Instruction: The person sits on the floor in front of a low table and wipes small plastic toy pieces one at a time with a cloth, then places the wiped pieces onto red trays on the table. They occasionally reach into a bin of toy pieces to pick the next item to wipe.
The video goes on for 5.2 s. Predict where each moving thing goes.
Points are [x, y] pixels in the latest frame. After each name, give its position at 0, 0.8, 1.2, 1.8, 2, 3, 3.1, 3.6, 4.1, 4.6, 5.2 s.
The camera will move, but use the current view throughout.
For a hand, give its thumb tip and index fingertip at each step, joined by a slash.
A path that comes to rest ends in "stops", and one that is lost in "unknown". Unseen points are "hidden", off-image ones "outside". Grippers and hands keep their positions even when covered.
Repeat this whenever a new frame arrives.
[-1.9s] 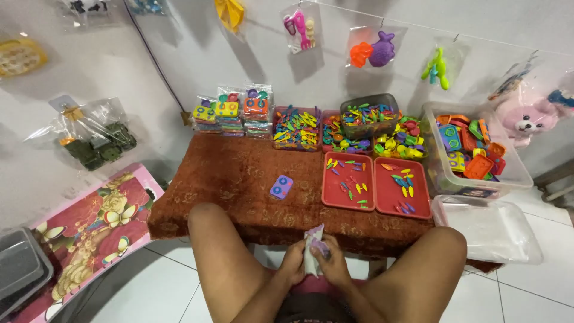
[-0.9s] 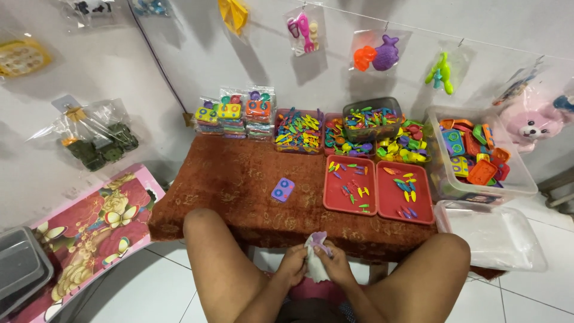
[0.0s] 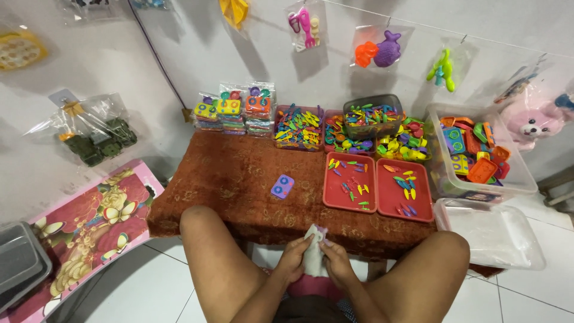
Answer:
purple and white cloth: [314, 249] [319, 249] [312, 250] [313, 242] [314, 248] [316, 239] [318, 241] [315, 247] [322, 240] [321, 239] [319, 237]
left hand: [310, 238]/[317, 241] [315, 240]/[323, 241] [312, 239]/[317, 242] [305, 237]/[315, 244] [305, 248]/[313, 255] [306, 238]/[315, 237] [306, 238]/[317, 237] [307, 239]/[315, 235] [315, 246]/[322, 236] [313, 240]/[321, 239] [309, 237]/[318, 235]
right hand: [322, 245]/[312, 241] [328, 242]/[318, 240] [320, 247]/[313, 246] [311, 252]/[312, 245] [312, 249]/[311, 244] [313, 251]/[317, 240] [313, 250]/[318, 239] [312, 252]/[316, 242] [324, 244]/[321, 238] [320, 246]/[319, 242] [313, 253]/[315, 240]

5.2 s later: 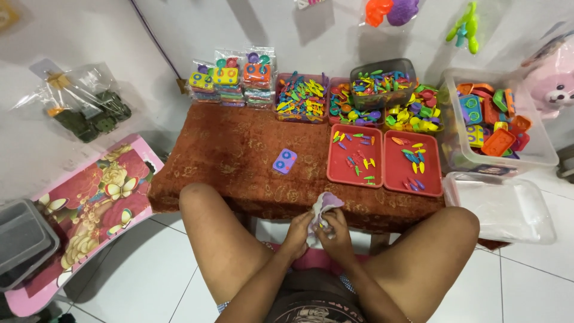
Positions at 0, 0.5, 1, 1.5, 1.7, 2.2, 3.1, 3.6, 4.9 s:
left hand: [312, 213]/[321, 212] [310, 209]/[320, 214] [310, 212]/[317, 214] [317, 214]/[319, 214] [314, 213]/[318, 213] [308, 211]/[317, 213] [323, 219]/[322, 216] stops
right hand: [316, 230]/[318, 217] [314, 226]/[316, 225] [313, 234]/[319, 219] [314, 234]/[319, 225] [324, 222]/[326, 218] [311, 230]/[317, 231] [331, 220]/[330, 214] [330, 221]/[331, 210] [327, 220]/[327, 213]

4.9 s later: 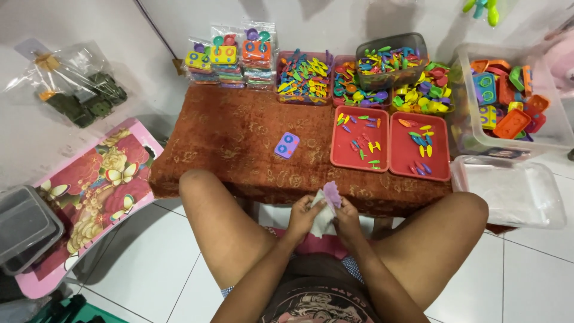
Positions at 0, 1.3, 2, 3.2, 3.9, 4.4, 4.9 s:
purple and white cloth: [326, 206] [325, 196] [327, 200] [333, 200] [322, 193] stops
small yellow toy pot: hidden [324, 200] [322, 200] [310, 169] [304, 160] stops
left hand: [324, 202]/[322, 202] [309, 197]/[307, 191] [324, 210]/[319, 196] [313, 175]/[309, 166] [313, 182]/[328, 184] [300, 189]/[320, 190] unknown
right hand: [330, 204]/[331, 197] [329, 203]/[335, 196] [323, 207]/[330, 196] [343, 204]/[341, 198] [350, 176]/[346, 177] [376, 105]/[377, 101] [375, 99]/[376, 95]

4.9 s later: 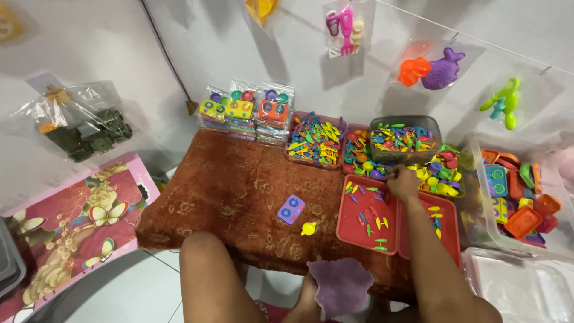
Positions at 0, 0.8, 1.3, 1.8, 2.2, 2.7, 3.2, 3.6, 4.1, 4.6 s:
purple and white cloth: [332, 286] [328, 285] [323, 311] [325, 306] [328, 312] stops
small teal toy frying pan: hidden [332, 276] [323, 293] [326, 296] hidden hidden hidden hidden hidden hidden
right hand: [390, 176]/[390, 172] [371, 287]/[375, 270] [339, 315]/[333, 298] [339, 309]/[340, 290] [339, 300]/[341, 296] [338, 307]/[338, 295] [340, 308]/[339, 295] [342, 308]/[338, 299] [340, 310]/[337, 298] [337, 310]/[336, 296]

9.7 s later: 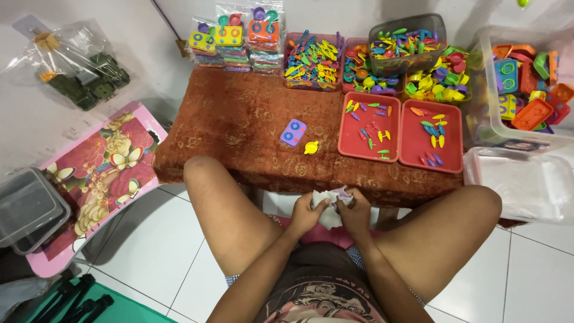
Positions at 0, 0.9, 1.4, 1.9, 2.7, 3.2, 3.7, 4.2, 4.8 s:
purple and white cloth: [329, 205] [324, 205] [328, 206] [327, 206] [325, 199] [306, 190] [308, 196] [315, 200] [307, 184]
small teal toy frying pan: hidden hidden hidden hidden [339, 195] [334, 157] [311, 129] stops
left hand: [328, 202]/[323, 205] [324, 199]/[321, 202] [327, 202]/[321, 199] [329, 202]/[324, 202] [318, 200]/[322, 192] [293, 190]/[299, 188] [283, 188]/[293, 186] [290, 195]/[302, 191] [279, 181]/[300, 179]
right hand: [339, 199]/[339, 197] [334, 207]/[328, 196] [339, 199]/[335, 199] [334, 200]/[337, 198] [341, 194]/[343, 187] [339, 157]/[340, 152] [313, 137]/[316, 130] [360, 161]/[358, 154] [301, 212]/[297, 201]

